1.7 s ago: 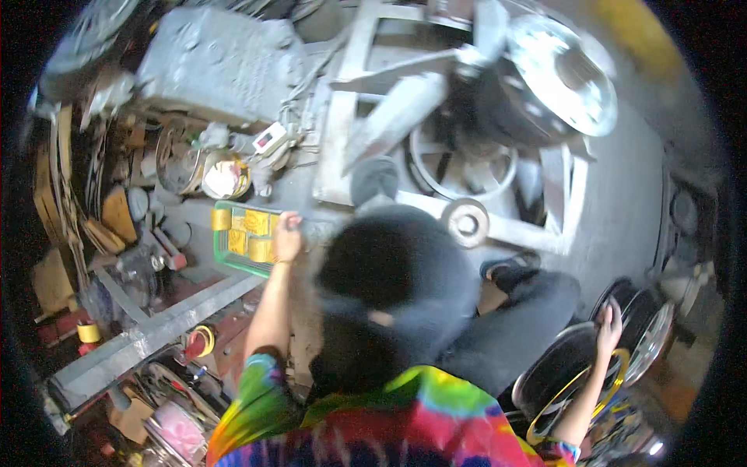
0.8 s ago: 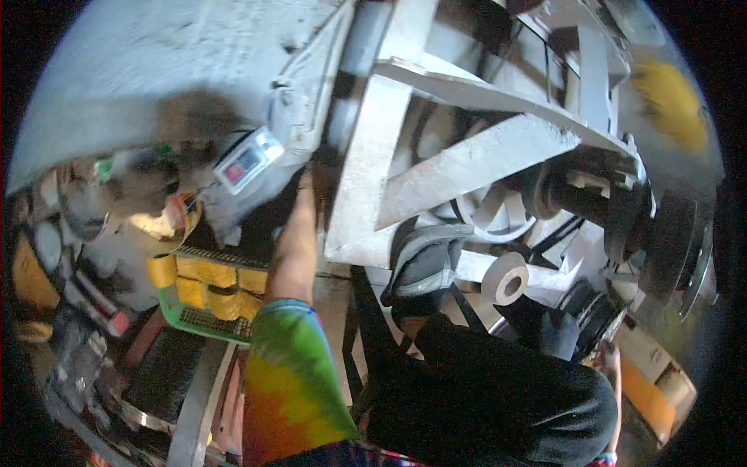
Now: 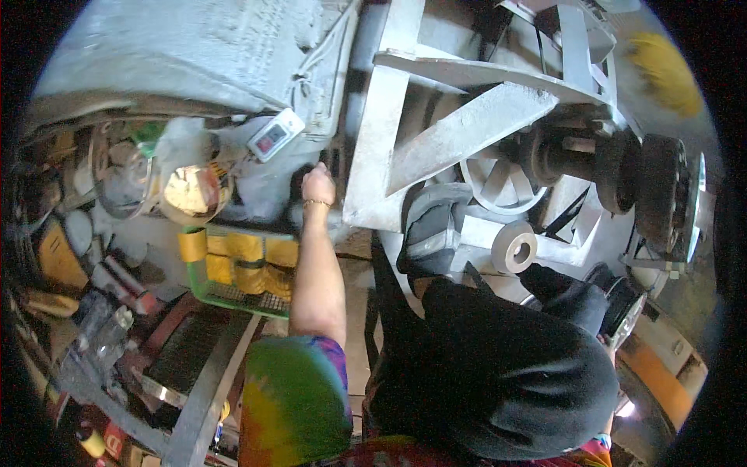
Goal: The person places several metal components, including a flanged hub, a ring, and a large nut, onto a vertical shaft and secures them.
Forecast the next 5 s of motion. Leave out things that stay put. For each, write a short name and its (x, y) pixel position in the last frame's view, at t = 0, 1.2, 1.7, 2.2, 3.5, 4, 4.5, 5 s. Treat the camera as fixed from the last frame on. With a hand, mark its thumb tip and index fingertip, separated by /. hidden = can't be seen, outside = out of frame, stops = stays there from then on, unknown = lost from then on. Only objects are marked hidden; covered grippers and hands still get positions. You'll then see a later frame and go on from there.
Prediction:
left hand: (326, 171)/(325, 173) (348, 301)/(345, 293) (685, 126)/(680, 127) (681, 154)/(662, 117) (673, 145)/(675, 120) (674, 144)/(681, 124) (683, 153)/(682, 122) (683, 152)/(679, 120)
right hand: (597, 337)/(595, 334) (548, 332)/(548, 326) (665, 325)/(667, 309) (687, 178)/(679, 173) (686, 176)/(674, 169) (691, 184)/(687, 153) stops

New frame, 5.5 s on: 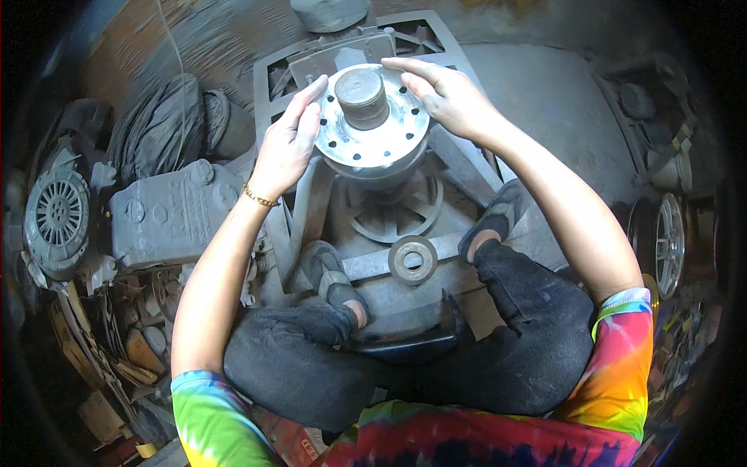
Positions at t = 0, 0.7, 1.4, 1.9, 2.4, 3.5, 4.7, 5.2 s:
left hand: (317, 109)/(323, 80) (317, 108)/(323, 80) (316, 107)/(324, 79) (317, 106)/(322, 79) (297, 111)/(307, 89) (310, 114)/(316, 91) (318, 112)/(322, 84) (316, 109)/(321, 81)
right hand: (406, 77)/(390, 63) (405, 77)/(391, 61) (407, 76)/(392, 61) (403, 79)/(390, 61) (391, 84)/(381, 72) (397, 87)/(383, 70) (411, 78)/(396, 64) (408, 76)/(393, 63)

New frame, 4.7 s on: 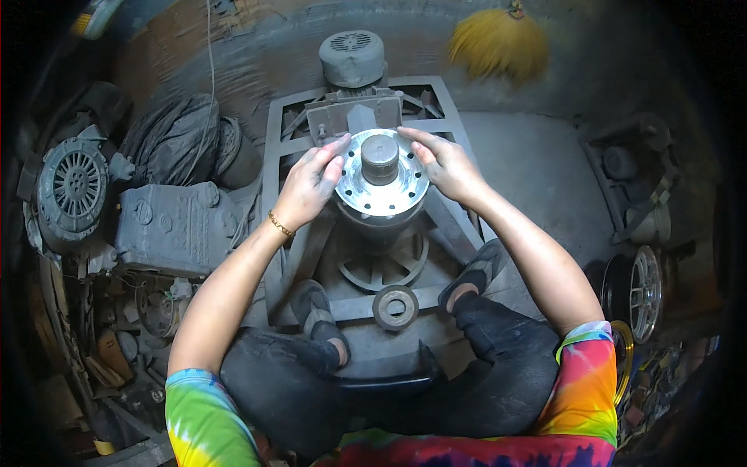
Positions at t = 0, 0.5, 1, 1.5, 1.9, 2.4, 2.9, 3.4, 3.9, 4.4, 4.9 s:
shiny flange plate with bolt holes: (381, 173) (380, 171) (380, 173) (380, 172) (381, 171) (374, 256) (393, 305) stops
left hand: (338, 162)/(344, 138) (337, 159)/(344, 135) (335, 157)/(340, 134) (335, 156)/(327, 134) (334, 156)/(332, 168) (318, 239)/(323, 232) (335, 277)/(325, 266) (325, 269)/(318, 258) (321, 266)/(314, 254) (319, 261)/(313, 249) (317, 259)/(310, 247)
right hand: (418, 145)/(406, 131) (415, 143)/(404, 129) (413, 142)/(403, 126) (411, 142)/(405, 126) (411, 136)/(421, 143) (426, 218)/(431, 215) (414, 290)/(423, 292) (416, 297)/(427, 299) stops

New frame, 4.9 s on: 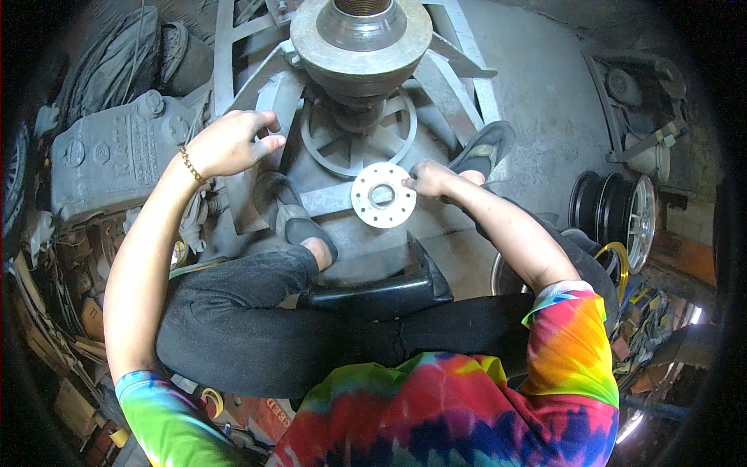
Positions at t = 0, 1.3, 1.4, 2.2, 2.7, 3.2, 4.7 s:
tapered metal centering cone: (362, 26) (362, 26) (362, 26) (362, 26) (362, 26) (362, 26) outside
left hand: (278, 142)/(269, 128) (276, 141)/(267, 131) (276, 142)/(267, 130) (276, 141)/(265, 130) (271, 110)/(253, 90) (358, 62)/outside outside
right hand: (403, 184)/(417, 181) (404, 184)/(415, 180) (403, 184)/(415, 180) (402, 185)/(417, 182) (411, 188)/(432, 181) (417, 54)/outside unknown

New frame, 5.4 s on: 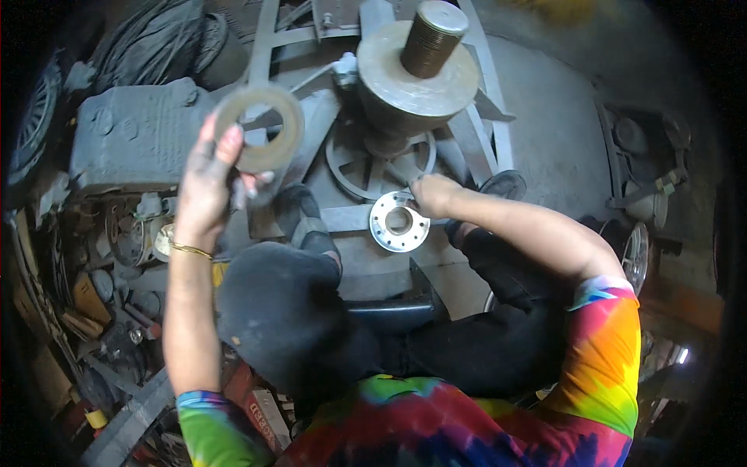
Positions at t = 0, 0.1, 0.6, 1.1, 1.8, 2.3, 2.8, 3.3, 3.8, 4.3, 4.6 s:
shiny flange plate with bolt holes: (399, 222) (399, 221) (381, 225) (620, 54) (486, 19) (436, 43) stops
tapered metal centering cone: (258, 128) (289, 79) outside (456, 13) (426, 58) hidden hidden hidden hidden hidden hidden
left hand: (239, 124)/(244, 105) (266, 63)/(274, 45) outside outside outside (370, 42)/(365, 40) (395, 41)/(380, 48) stops
right hand: (414, 204)/(417, 192) (420, 213)/(421, 198) (407, 211)/(410, 209) (638, 60)/(614, 42) (522, 21)/(506, 26) (467, 37)/(462, 56) (464, 42)/(462, 56) (449, 46)/(451, 55) (447, 47)/(453, 56) (450, 49)/(457, 60) (449, 47)/(458, 61)

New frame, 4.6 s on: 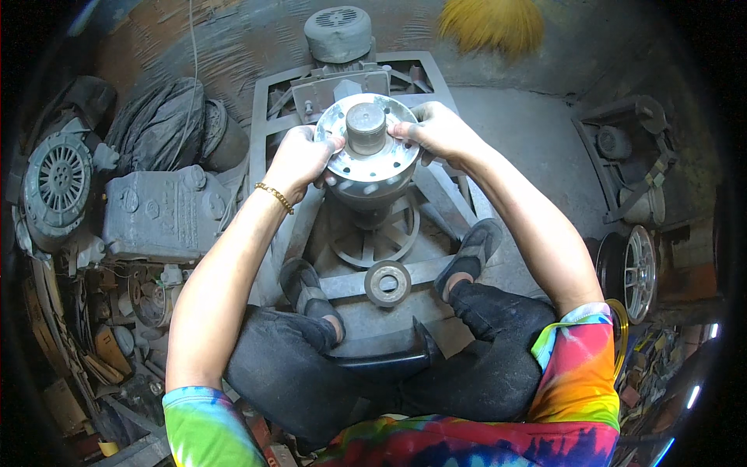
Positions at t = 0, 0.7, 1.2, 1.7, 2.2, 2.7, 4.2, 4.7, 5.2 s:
shiny flange plate with bolt holes: (366, 138) (367, 135) (367, 136) (366, 136) (367, 136) (332, 68) (220, 324) (225, 320) (201, 259)
tapered metal centering cone: hidden hidden hidden hidden hidden (332, 70) hidden hidden (200, 257)
thick dark metal spacer ring: (388, 284) (388, 284) (388, 284) (388, 284) (388, 284) (388, 284) (364, 282) (344, 100) (349, 151)
left hand: (345, 137)/(340, 145) (345, 138)/(340, 144) (346, 137)/(341, 145) (344, 136)/(341, 145) (346, 136)/(345, 149) (296, 75)/(297, 84) (225, 330)/(230, 323) (230, 325)/(230, 310) (198, 263)/(200, 251)
right hand: (389, 130)/(403, 137) (392, 131)/(402, 135) (392, 131)/(401, 135) (391, 130)/(398, 136) (392, 131)/(399, 139) (368, 48)/(381, 48) (379, 317)/(388, 250) (368, 148)/(345, 108) (376, 195)/(371, 176)

